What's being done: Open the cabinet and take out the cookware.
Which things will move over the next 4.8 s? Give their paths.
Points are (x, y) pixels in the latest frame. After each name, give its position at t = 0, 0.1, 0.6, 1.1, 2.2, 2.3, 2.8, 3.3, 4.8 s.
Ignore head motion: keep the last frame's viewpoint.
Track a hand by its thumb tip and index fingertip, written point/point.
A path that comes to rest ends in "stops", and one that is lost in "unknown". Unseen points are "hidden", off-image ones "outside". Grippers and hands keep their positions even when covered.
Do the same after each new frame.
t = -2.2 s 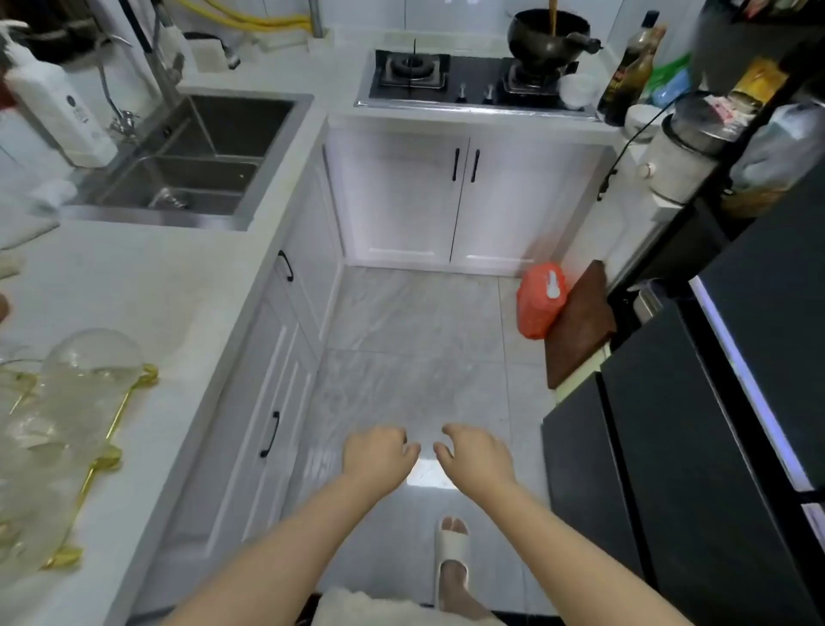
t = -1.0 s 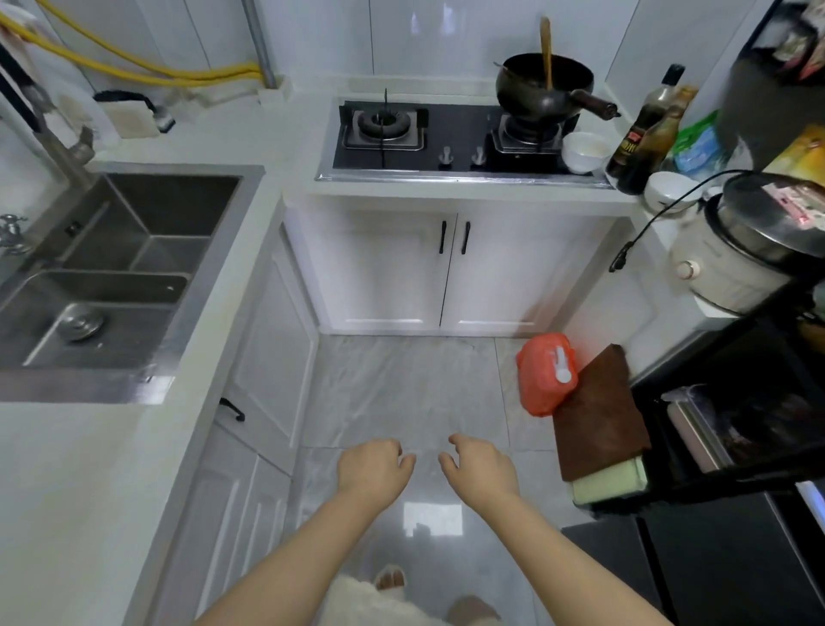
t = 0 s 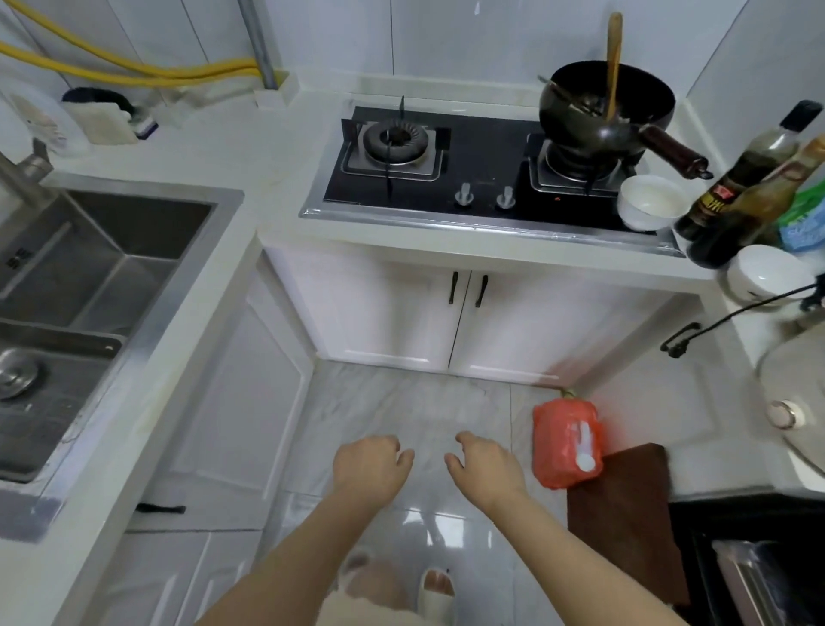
white cabinet door with black handle: (376, 318) (376, 318) (376, 318) (376, 318) (376, 318) (381, 314) (385, 312) (358, 315) (269, 336)
left hand: (407, 442)/(392, 449) (408, 420)/(394, 428) (395, 337)/(385, 345) (437, 294)/(431, 298) (440, 299)/(449, 288) (440, 300)/(449, 289) (444, 311)/(447, 318) (407, 309)/(403, 300) (251, 386)/(252, 347)
right hand: (451, 447)/(459, 436) (447, 429)/(456, 417) (433, 349)/(445, 344) (460, 308)/(469, 305) (460, 306)/(456, 287) (460, 307)/(454, 289) (451, 302)/(465, 295) (441, 324)/(437, 324) (223, 421)/(250, 396)

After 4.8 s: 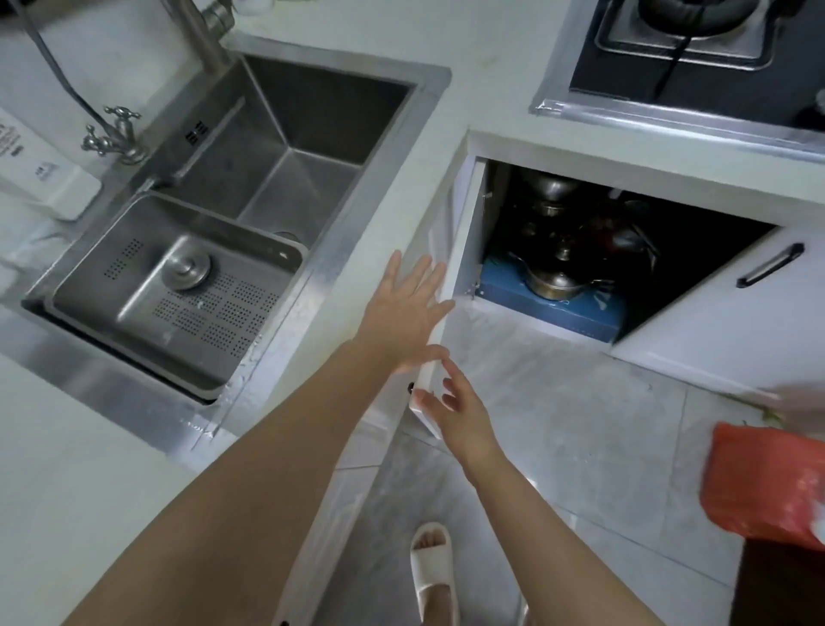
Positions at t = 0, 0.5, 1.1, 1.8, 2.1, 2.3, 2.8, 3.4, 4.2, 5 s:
white cabinet door with black handle: (459, 278) (447, 271) (441, 306) stops
steel pot with two black handles: (554, 276) (554, 276) (554, 276) (554, 276) (554, 276) (554, 276) (554, 276) (556, 277) (555, 293) (592, 323)
brown glass lid with steel knob: (559, 259) (559, 259) (559, 259) (559, 259) (559, 259) (559, 259) (559, 259) (560, 262) (560, 279) (603, 296)
left hand: (452, 346)/(455, 292) (429, 338)/(436, 293) (500, 343)/(495, 319) (598, 331)/(576, 320) (580, 305)/(560, 295) (567, 302)/(547, 288) (545, 289)/(527, 278) (547, 266)/(524, 257) (549, 282)/(529, 270) (579, 304)/(557, 284)
right hand: (416, 384)/(441, 354) (390, 386)/(418, 352) (506, 373)/(518, 349) (620, 331)/(629, 318) (603, 312)/(615, 306) (583, 306)/(597, 302) (564, 296)/(581, 289) (568, 276)/(594, 274) (566, 293)/(590, 284) (620, 323)/(645, 308)

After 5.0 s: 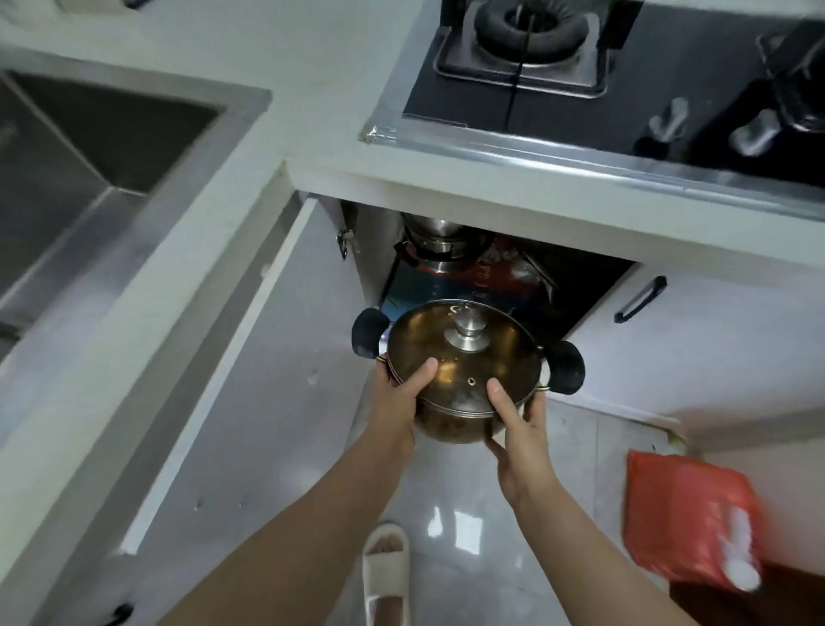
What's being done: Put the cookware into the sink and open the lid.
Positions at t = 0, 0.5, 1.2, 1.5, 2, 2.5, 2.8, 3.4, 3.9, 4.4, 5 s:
steel pot with two black handles: (462, 385) (474, 358) outside outside outside (52, 186) (91, 215) (103, 231) (92, 219) (88, 218) (94, 213)
brown glass lid with steel knob: (464, 354) (473, 289) outside outside outside (14, 158) (58, 192) (77, 210) (64, 199) (74, 207) (14, 76)
left hand: (440, 365)/(418, 339) (418, 326)/(354, 289) outside outside outside outside (29, 202)/(34, 245) (68, 237)/(56, 272) (68, 258)/(63, 256) (32, 247)/(27, 237) outside
right hand: (487, 386)/(516, 362) (546, 365)/(587, 287) outside outside outside/(33, 66) (80, 151)/(103, 153) (110, 180)/(131, 182) (125, 211)/(140, 200) (93, 202)/(113, 191) (53, 198)/(31, 179) outside

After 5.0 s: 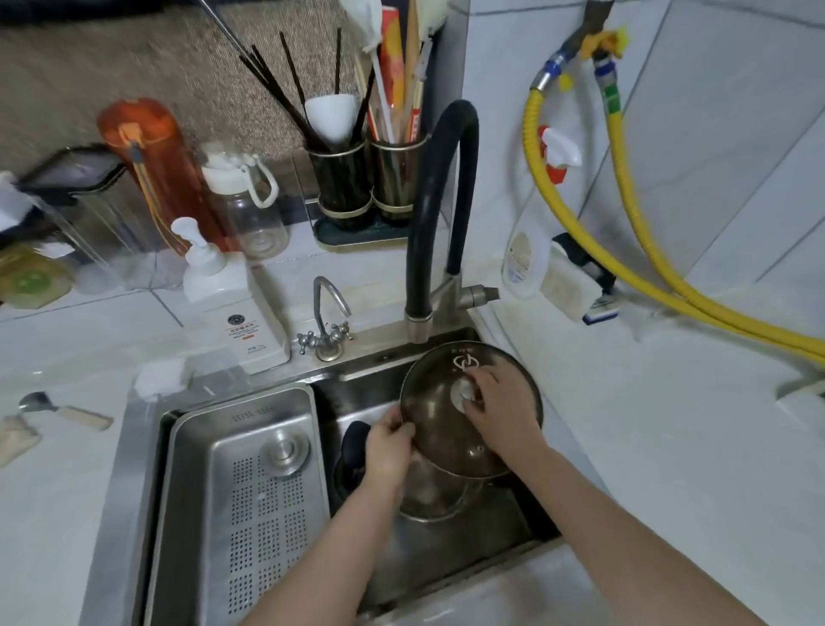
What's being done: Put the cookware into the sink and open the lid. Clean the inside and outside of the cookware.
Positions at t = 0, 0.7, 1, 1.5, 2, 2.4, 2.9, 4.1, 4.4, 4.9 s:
steel pot with two black handles: (432, 467) (432, 467) (432, 467) (432, 467) (432, 467) (427, 457) (423, 448) (423, 396) (425, 393) (436, 391)
brown glass lid with steel knob: (470, 408) (592, 389) (596, 392) (596, 392) (603, 388) stops
left hand: (410, 427)/(421, 406) (556, 392)/(556, 384) (563, 399)/(566, 392) (557, 392)/(527, 380) (422, 472)/(421, 462) (409, 493)/(386, 482) (387, 483)/(383, 454) (382, 441)/(375, 407) (386, 434)/(376, 400) (397, 430)/(380, 394)
right hand: (464, 393)/(467, 363) (604, 371)/(603, 370) (609, 374)/(605, 374) (586, 380)/(591, 354) (462, 467)/(467, 449) (455, 493)/(468, 485) (459, 484)/(466, 454) (486, 295)/(491, 287) (497, 294)/(492, 292) (498, 293)/(497, 299)

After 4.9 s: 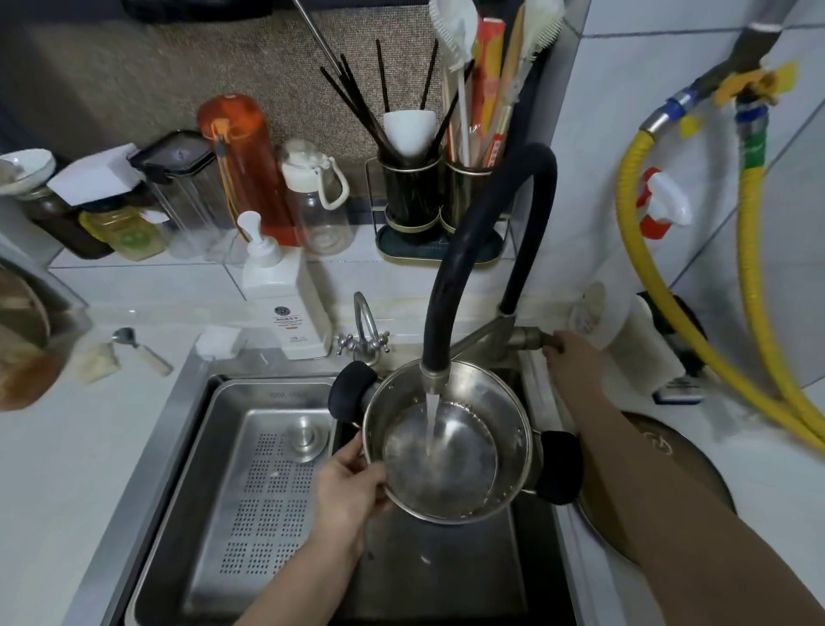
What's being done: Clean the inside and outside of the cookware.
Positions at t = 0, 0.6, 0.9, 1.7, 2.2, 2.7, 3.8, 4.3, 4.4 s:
steel pot with two black handles: (447, 441) (421, 450) (406, 464) (389, 474) (387, 474) (384, 465) (408, 481) (404, 470) (414, 476)
left hand: (395, 470)/(388, 428) (360, 486)/(361, 446) (340, 494)/(324, 455) (292, 413)/(295, 412) (288, 408)/(297, 419) (282, 401)/(295, 414) (307, 413)/(317, 408) (299, 412)/(310, 403) (309, 417)/(315, 413)
right hand: (551, 346)/(549, 352) (517, 448)/(527, 449) (523, 448)/(518, 453) (491, 473)/(500, 464) (486, 479)/(498, 469) (481, 465)/(508, 449) (522, 475)/(517, 464) (513, 466)/(515, 452) (529, 477)/(524, 462)

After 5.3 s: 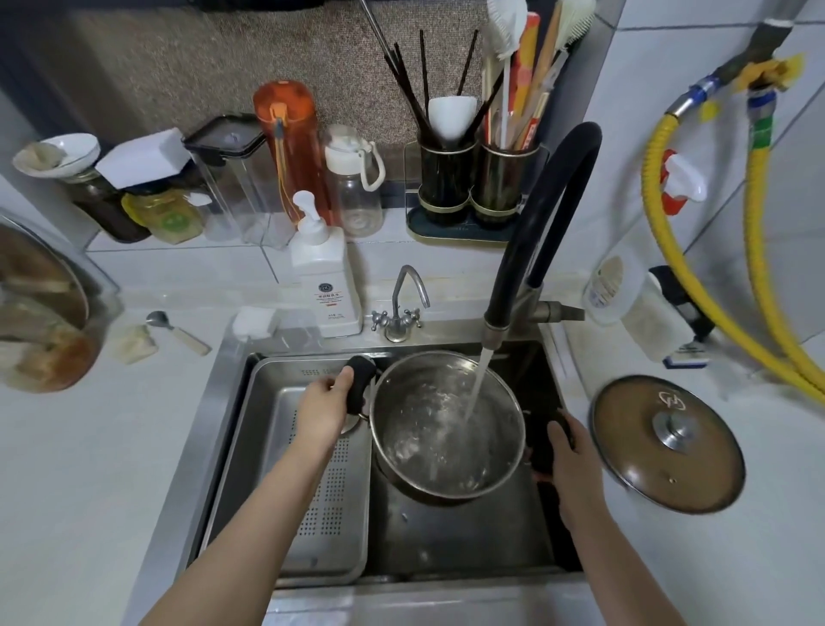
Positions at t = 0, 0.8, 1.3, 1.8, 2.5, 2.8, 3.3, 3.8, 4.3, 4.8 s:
steel pot with two black handles: (446, 427) (406, 410) (403, 413) (429, 420) (416, 398) (420, 406) (434, 438) (492, 409) (512, 426) (548, 420)
left hand: (347, 366)/(359, 389) (349, 321)/(361, 339) (380, 328)/(394, 344) (421, 336)/(431, 345) (451, 303)/(437, 298) (441, 334)/(429, 319) (337, 379)/(341, 385) (403, 405)/(398, 398) (454, 422)/(438, 430) (483, 418)/(471, 409)
right hand: (550, 423)/(553, 408) (475, 417)/(477, 410) (449, 362)/(450, 348) (468, 402)/(459, 398) (454, 414)/(455, 405) (463, 419)/(463, 418) (525, 419)/(526, 415) (584, 382)/(590, 354) (560, 388)/(586, 353) (596, 383)/(628, 348)

